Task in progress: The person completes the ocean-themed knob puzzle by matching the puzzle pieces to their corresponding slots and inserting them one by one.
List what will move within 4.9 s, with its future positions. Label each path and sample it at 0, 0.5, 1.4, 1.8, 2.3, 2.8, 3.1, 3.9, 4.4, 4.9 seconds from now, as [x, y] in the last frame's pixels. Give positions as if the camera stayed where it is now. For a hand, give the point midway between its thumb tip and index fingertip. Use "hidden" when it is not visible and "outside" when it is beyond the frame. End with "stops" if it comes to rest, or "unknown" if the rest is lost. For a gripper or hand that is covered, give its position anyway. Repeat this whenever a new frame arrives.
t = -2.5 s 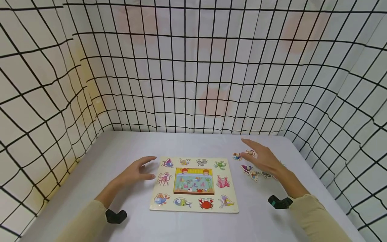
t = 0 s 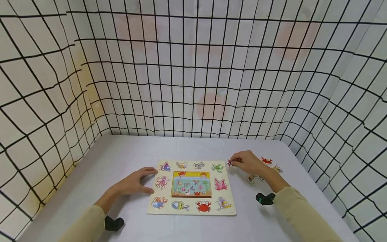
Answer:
purple angelfish puzzle piece: [230, 163] [221, 163] [202, 159] [190, 159] [181, 160] [167, 163] [165, 166] stops
right hand: [233, 163] [224, 162] [205, 160] [194, 160] [185, 160] [172, 163] [169, 165] [166, 168] [168, 166] [177, 162]

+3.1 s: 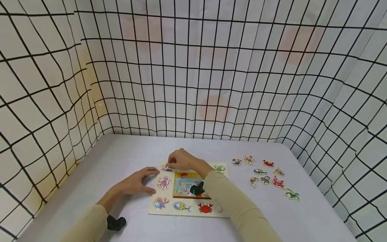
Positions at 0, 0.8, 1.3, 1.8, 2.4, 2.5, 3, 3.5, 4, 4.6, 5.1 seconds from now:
right hand: [171, 166] [168, 168] [170, 166] [179, 163] [196, 160] [198, 160] [212, 160] [228, 161] [241, 164] [252, 172] [255, 177]

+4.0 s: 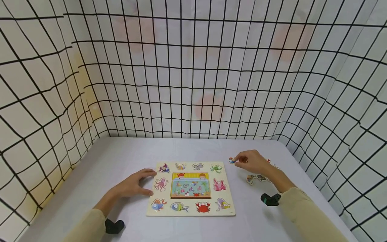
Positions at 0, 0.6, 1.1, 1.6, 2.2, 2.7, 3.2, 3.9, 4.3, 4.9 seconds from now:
yellowish sea animal puzzle piece: [251, 179] [251, 179] [250, 180] [251, 181] [249, 179] [244, 171] [232, 163] [217, 160] [207, 160] [188, 162]
right hand: [238, 163] [249, 170] [251, 175] [250, 178] [250, 176] [246, 170] [237, 164] [221, 161] [210, 160] [192, 163]

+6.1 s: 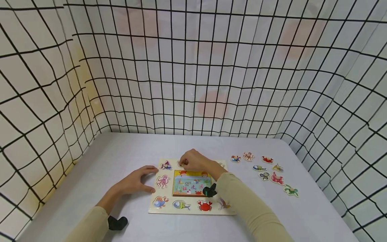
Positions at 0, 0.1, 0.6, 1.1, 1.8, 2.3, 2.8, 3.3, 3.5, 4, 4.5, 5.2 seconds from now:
right hand: [183, 165] [183, 166] [183, 165] [188, 164] [197, 160] [205, 158] [212, 157] [222, 155] [227, 153] [236, 155] [238, 158] [236, 158]

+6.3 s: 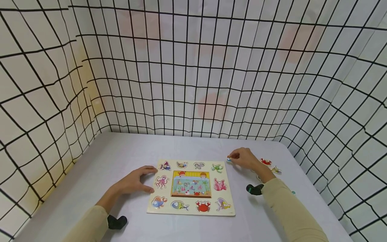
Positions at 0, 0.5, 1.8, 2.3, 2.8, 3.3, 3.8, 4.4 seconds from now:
blue and orange hermit crab puzzle piece: [230, 159] [226, 160] [215, 167] [215, 168] [212, 172] [204, 174] [195, 179] [177, 186]
right hand: [232, 158] [228, 159] [218, 166] [218, 169] [214, 171] [206, 174] [197, 178] [180, 186]

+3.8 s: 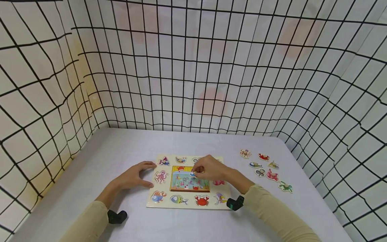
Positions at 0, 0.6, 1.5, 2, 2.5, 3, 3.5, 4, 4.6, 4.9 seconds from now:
blue and orange hermit crab puzzle piece: [193, 174] [176, 182] [158, 196] [156, 198] [155, 197] [155, 198] [155, 197] [158, 197] stops
right hand: [196, 173] [179, 181] [163, 194] [159, 196] [159, 195] [159, 196] [159, 197] [165, 192] [179, 181] [191, 173]

